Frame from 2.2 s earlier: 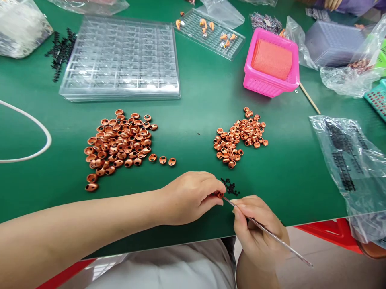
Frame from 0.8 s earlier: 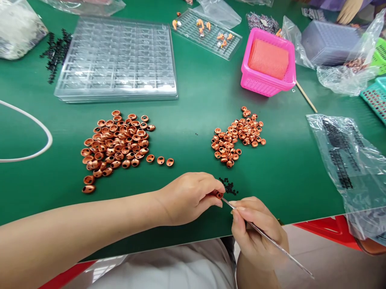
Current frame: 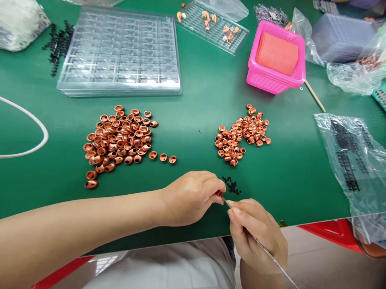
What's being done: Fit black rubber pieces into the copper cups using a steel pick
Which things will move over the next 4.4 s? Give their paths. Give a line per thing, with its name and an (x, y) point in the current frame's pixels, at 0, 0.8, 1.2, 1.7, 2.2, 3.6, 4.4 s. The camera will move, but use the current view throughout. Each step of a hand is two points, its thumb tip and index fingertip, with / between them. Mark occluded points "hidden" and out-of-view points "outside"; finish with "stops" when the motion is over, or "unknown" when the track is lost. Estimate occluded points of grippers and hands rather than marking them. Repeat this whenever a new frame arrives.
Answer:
steel tweezers pick: (263, 246) (249, 251) (243, 254) (239, 254) (237, 254) (235, 242) (237, 246)
copper cup: (220, 193) (224, 202) (223, 209) (224, 212) (222, 211) (221, 205) (221, 205)
left hand: (223, 194)/(223, 198) (231, 213)/(228, 207) (227, 221)/(230, 214) (224, 215)/(229, 217) (220, 211)/(227, 214) (216, 204)/(224, 209) (217, 205)/(225, 210)

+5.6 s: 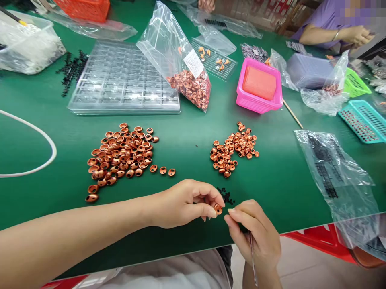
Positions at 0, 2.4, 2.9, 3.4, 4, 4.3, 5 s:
steel tweezers pick: (252, 247) hidden hidden (227, 228) (232, 242) stops

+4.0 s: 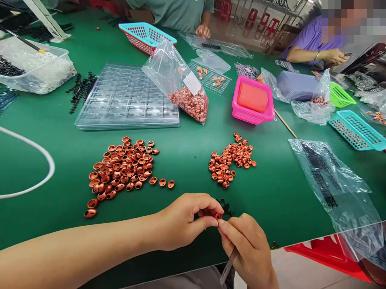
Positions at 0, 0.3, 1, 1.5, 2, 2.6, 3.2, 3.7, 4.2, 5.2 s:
steel tweezers pick: (233, 257) (231, 254) (230, 257) (230, 260) (228, 259) (262, 254) (255, 251) (253, 252) (249, 248) (345, 267)
copper cup: (218, 216) (218, 218) (217, 224) (217, 225) (217, 226) (219, 225) (218, 225) (176, 196) (187, 194) (208, 192)
left hand: (218, 220)/(222, 218) (216, 221)/(223, 219) (215, 223)/(222, 225) (214, 224)/(221, 229) (212, 225)/(220, 232) (222, 234)/(222, 229) (220, 233)/(222, 229) (177, 196)/(179, 199) unknown
right hand: (224, 230)/(218, 224) (223, 228)/(217, 223) (222, 234)/(216, 225) (222, 235)/(215, 228) (220, 233)/(215, 232) (242, 225)/(243, 224) (239, 227)/(240, 225) (238, 226)/(238, 226) (235, 226)/(235, 225) (324, 260)/(298, 241)

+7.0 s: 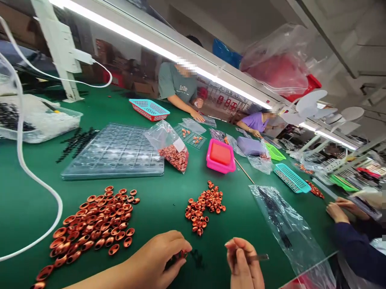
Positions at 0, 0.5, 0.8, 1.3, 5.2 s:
steel tweezers pick: (249, 258) (251, 264) (244, 279) (222, 282) hidden
left hand: (181, 258)/(187, 260) (182, 253)/(189, 252) (186, 261)/(195, 254) (186, 262)/(195, 254) unknown
right hand: (241, 248)/(235, 241) (239, 256)/(234, 251) (228, 273)/(225, 263) (206, 282)/(206, 269) unknown

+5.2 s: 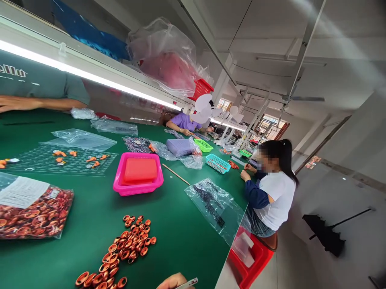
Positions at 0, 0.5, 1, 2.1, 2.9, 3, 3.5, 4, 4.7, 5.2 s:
steel tweezers pick: hidden hidden (176, 281) (189, 268) outside (182, 288) outside outside outside outside

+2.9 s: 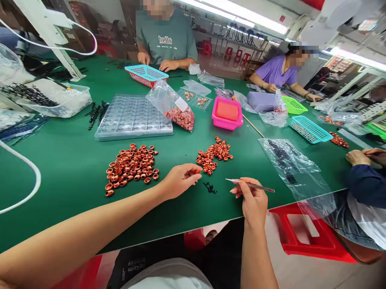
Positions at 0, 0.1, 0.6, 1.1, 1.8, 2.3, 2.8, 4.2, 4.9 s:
steel tweezers pick: (250, 185) (249, 183) (237, 185) (241, 183) (226, 191) (224, 190) (222, 190) (237, 188) (237, 190)
copper cup: (197, 172) (198, 168) (199, 173) (200, 177) (201, 180) hidden hidden (201, 181) (201, 181)
left hand: (202, 174)/(203, 170) (202, 174)/(203, 170) (200, 175)/(205, 174) (201, 181)/(205, 178) (203, 185)/(200, 183) unknown
right hand: (242, 181)/(242, 179) (241, 181)/(241, 179) (225, 183)/(228, 182) (232, 180)/(234, 179) (212, 189)/(211, 185) unknown

